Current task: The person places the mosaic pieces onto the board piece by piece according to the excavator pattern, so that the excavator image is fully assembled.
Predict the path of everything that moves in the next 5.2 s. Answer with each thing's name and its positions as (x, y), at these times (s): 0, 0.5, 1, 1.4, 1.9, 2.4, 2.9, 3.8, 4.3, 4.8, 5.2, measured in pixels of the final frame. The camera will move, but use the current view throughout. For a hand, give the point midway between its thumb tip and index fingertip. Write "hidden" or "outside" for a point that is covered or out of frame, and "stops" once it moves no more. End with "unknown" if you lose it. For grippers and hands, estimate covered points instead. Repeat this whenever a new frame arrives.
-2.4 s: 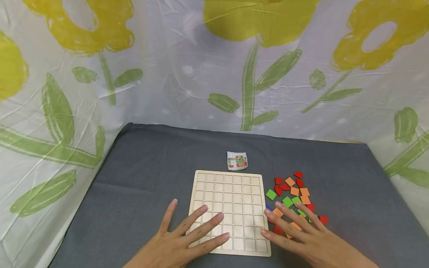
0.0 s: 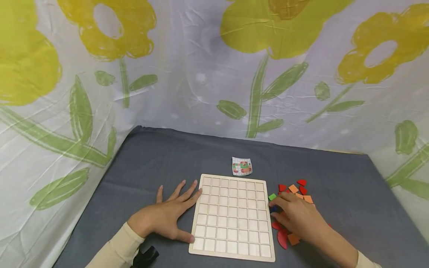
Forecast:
blue quarter-circle tile: (273, 209) (274, 208) (265, 204) stops
right hand: (265, 210) (265, 207) (257, 205) (256, 207) (257, 208) (257, 207) (256, 207) (274, 201) (278, 214) (276, 218) (275, 218)

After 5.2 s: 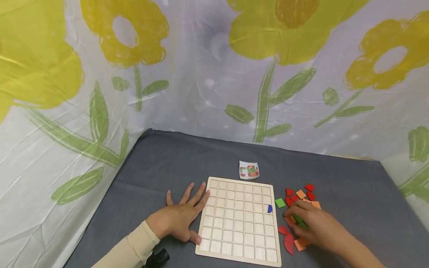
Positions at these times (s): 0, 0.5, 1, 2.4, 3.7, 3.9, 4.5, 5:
orange square tile: (290, 220) (283, 217) (273, 218) (269, 217) stops
green square tile: hidden hidden (301, 206) (301, 206) (301, 206) (301, 206) (300, 206) (279, 202)
right hand: (281, 222) (276, 217) (267, 220) (263, 216) (293, 209) (293, 208) (291, 207) (271, 203)

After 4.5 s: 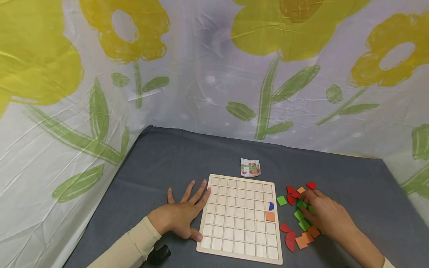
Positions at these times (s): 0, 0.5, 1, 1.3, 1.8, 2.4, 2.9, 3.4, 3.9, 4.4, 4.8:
green square tile: (302, 205) (281, 201) (263, 203) (260, 204) stops
right hand: (292, 206) (272, 202) (258, 205) (256, 206) (254, 207) (254, 208) (258, 206) (280, 202) (289, 210) (290, 215) (289, 217)

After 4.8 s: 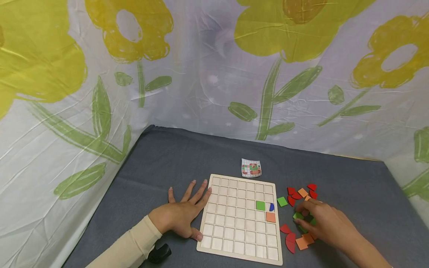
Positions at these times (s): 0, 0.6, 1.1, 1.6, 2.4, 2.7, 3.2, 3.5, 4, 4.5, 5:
green square tile: (298, 217) (292, 214) (270, 212) (260, 213) stops
right hand: (289, 218) (283, 214) (264, 212) (256, 217) (255, 218) (255, 219) (265, 213) (285, 208) (302, 212) stops

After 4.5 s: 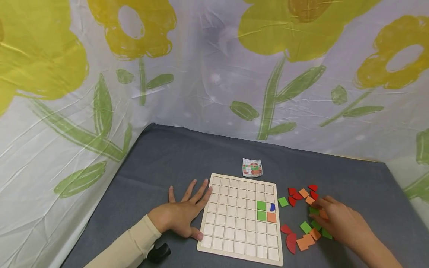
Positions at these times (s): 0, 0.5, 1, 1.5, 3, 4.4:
green square tile: (314, 211) (314, 212) (304, 207) (275, 208) (252, 212) (251, 214)
right hand: (303, 215) (302, 215) (293, 208) (266, 208) (243, 210) (244, 214)

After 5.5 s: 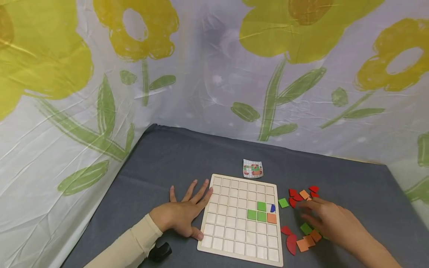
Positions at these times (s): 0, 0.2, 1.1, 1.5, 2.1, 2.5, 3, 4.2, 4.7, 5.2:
green square tile: (317, 226) (317, 226) (314, 225) (305, 216) (273, 212) (258, 211) (243, 212) stops
right hand: (293, 214) (301, 218) (303, 228) (292, 217) (265, 213) (248, 210) (236, 210) (238, 211) (251, 203) (275, 202)

